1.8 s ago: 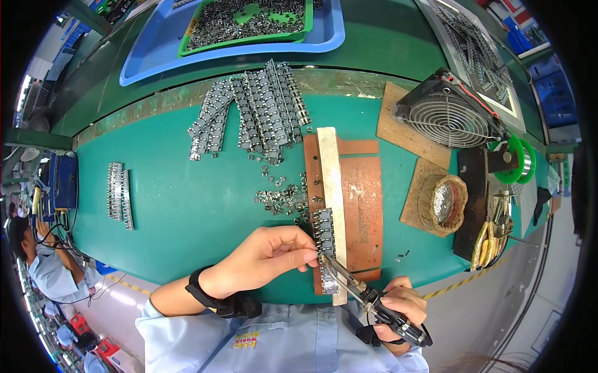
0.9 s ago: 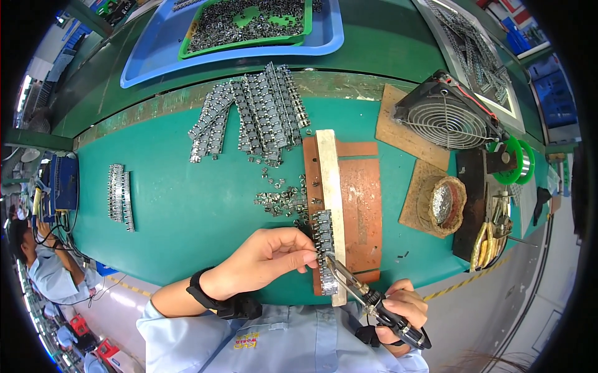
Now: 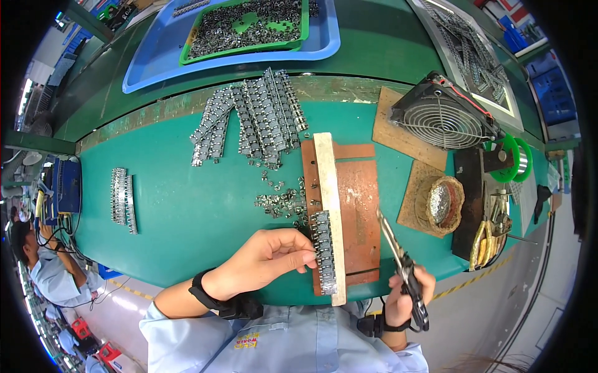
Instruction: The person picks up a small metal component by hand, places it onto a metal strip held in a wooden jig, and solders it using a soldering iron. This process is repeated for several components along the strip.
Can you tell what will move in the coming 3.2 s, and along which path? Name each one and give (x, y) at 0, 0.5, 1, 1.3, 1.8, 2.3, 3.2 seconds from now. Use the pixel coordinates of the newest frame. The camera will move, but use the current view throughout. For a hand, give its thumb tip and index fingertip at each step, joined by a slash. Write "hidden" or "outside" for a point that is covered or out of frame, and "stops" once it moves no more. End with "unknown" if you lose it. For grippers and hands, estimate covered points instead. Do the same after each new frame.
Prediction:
soldering iron: (405, 269) (402, 263) (400, 266) (400, 267) (398, 269) (398, 274) (398, 285)
small metal component: hidden hidden (291, 230) (289, 246) (302, 264) (311, 262) (314, 262)
left hand: (311, 256)/(313, 259) (285, 247)/(285, 244) (282, 234)/(288, 228) (285, 254)/(287, 245) (294, 266)/(299, 261) (303, 259)/(302, 245) (308, 263)/(310, 265)

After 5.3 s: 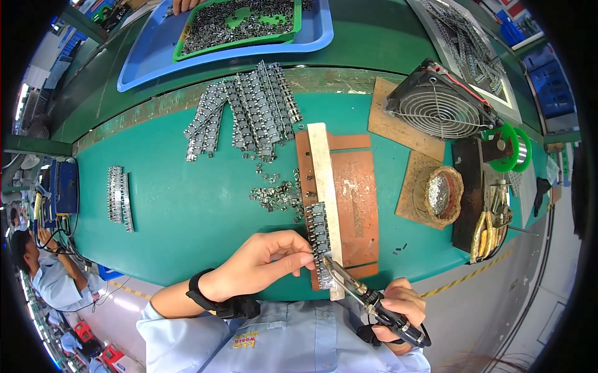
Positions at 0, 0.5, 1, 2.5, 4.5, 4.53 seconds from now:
soldering iron: (374, 301) (370, 303) (368, 302) (408, 255) (378, 303) (378, 303)
small metal component: hidden hidden hidden (284, 231) (316, 263) (316, 263)
right hand: (366, 327)/(381, 303) (366, 327)/(380, 303) (366, 327)/(379, 303) (394, 284)/(416, 257) (373, 328)/(389, 304) (372, 329)/(387, 305)

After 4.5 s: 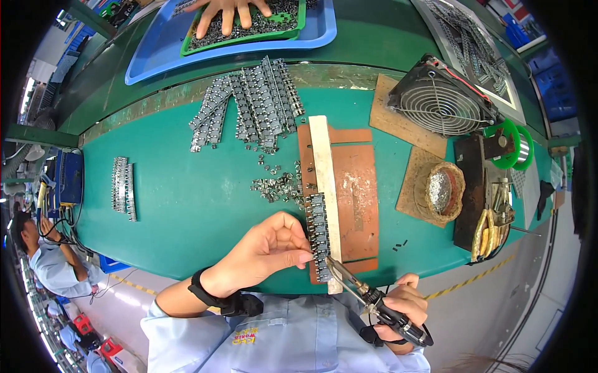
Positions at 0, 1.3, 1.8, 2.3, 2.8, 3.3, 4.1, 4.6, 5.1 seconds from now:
soldering iron: (376, 299) (370, 303) (366, 305) (382, 296) (398, 254) (398, 255) stops
small metal component: hidden hidden hidden hidden hidden (265, 220) (303, 267) (312, 264) (314, 264)
left hand: (306, 257)/(301, 240) (307, 257)/(301, 242) (308, 256)/(300, 241) (306, 258)/(299, 241) (259, 223)/(258, 211) (260, 228)/(259, 220) (295, 271)/(298, 259) (303, 266)/(299, 243) (305, 264)/(304, 248)
right hand: (369, 326)/(386, 301) (363, 326)/(378, 304) (362, 327)/(376, 305) (371, 327)/(392, 297) (392, 288)/(409, 254) (391, 286)/(407, 251) (391, 280)/(407, 251) stops

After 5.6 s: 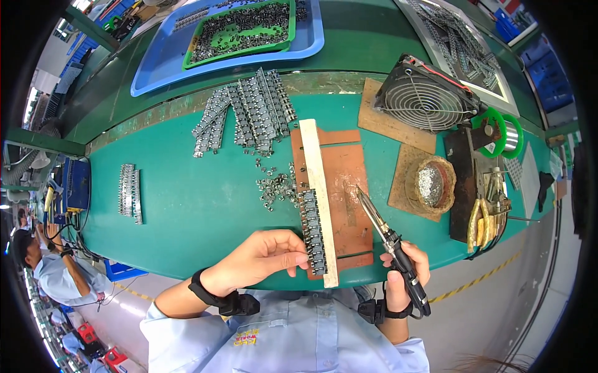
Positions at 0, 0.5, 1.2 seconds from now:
soldering iron: (392, 244) (375, 305) (360, 303)
right hand: (388, 272)/(401, 246) (369, 328)/(389, 304) (357, 324)/(372, 303)

